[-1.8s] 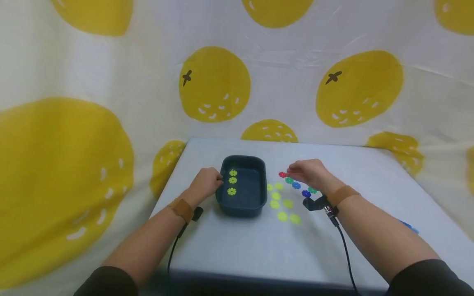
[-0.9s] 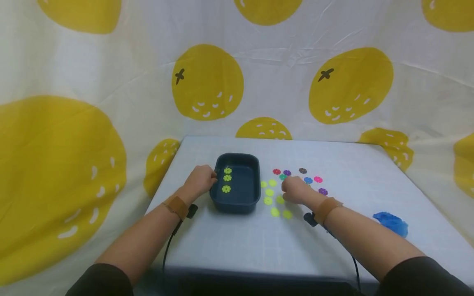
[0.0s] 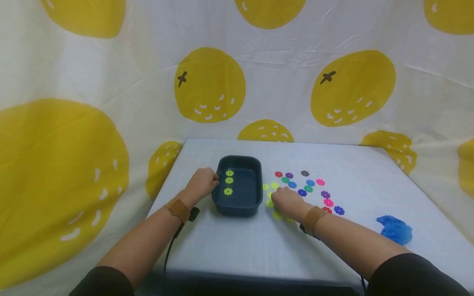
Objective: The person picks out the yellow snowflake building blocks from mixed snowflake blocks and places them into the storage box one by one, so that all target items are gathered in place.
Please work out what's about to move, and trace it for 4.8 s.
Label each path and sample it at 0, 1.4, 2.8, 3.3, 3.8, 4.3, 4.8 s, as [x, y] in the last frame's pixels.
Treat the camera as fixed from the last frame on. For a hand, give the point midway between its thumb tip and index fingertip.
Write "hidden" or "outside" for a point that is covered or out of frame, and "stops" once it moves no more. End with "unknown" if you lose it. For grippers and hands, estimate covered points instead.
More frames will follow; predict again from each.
yellow snowflake block: hidden [291, 192] [269, 164] [230, 186] [224, 195] [224, 198] [225, 199]
right hand: [275, 212] [287, 193] [269, 162] [231, 182] [223, 190] stops

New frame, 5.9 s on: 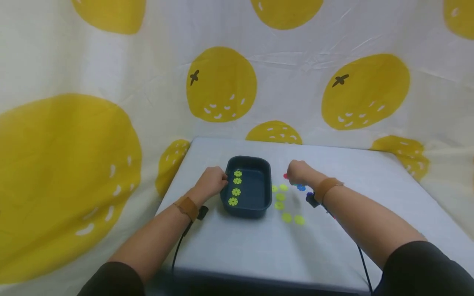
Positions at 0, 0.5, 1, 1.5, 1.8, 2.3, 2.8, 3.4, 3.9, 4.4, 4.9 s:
yellow snowflake block: [284, 187] hidden hidden hidden hidden [302, 186] [305, 181] [281, 170] [251, 163] [251, 172] [250, 177]
right hand: [287, 181] [282, 192] [279, 194] [279, 192] [281, 195] [295, 184] [302, 180] [280, 167] [253, 160] [254, 174] [254, 173]

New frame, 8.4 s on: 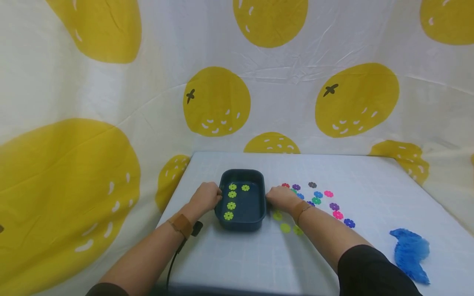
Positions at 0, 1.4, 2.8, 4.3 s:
yellow snowflake block: hidden hidden [285, 182] [240, 182]
right hand: [269, 207] [270, 200] [281, 181] [240, 180]

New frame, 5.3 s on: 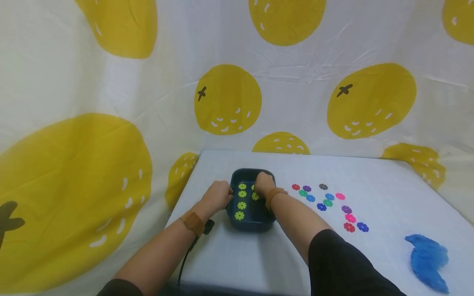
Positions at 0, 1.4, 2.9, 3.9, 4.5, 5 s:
yellow snowflake block: [289, 207] [289, 207] [298, 204] [303, 186] [296, 184] [283, 182]
right hand: [257, 189] [284, 194] [291, 202] [298, 188] [291, 183] [278, 181]

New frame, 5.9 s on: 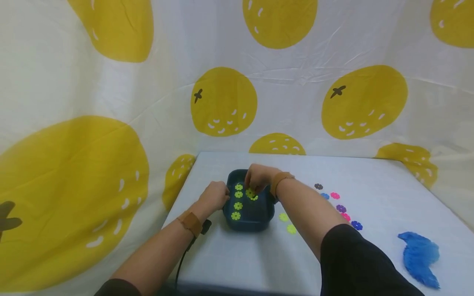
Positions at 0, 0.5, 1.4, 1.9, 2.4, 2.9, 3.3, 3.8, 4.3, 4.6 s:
yellow snowflake block: [250, 192] [251, 199] [252, 204] stops
yellow snowflake block: [284, 217] [284, 217] [284, 217] [284, 217] [284, 217] [284, 217] [286, 213] [289, 208] [293, 203] [293, 198]
right hand: [246, 190] [249, 195] [245, 198] [246, 199] [260, 187] [287, 213] [279, 218] [282, 214] [290, 203] [291, 198]

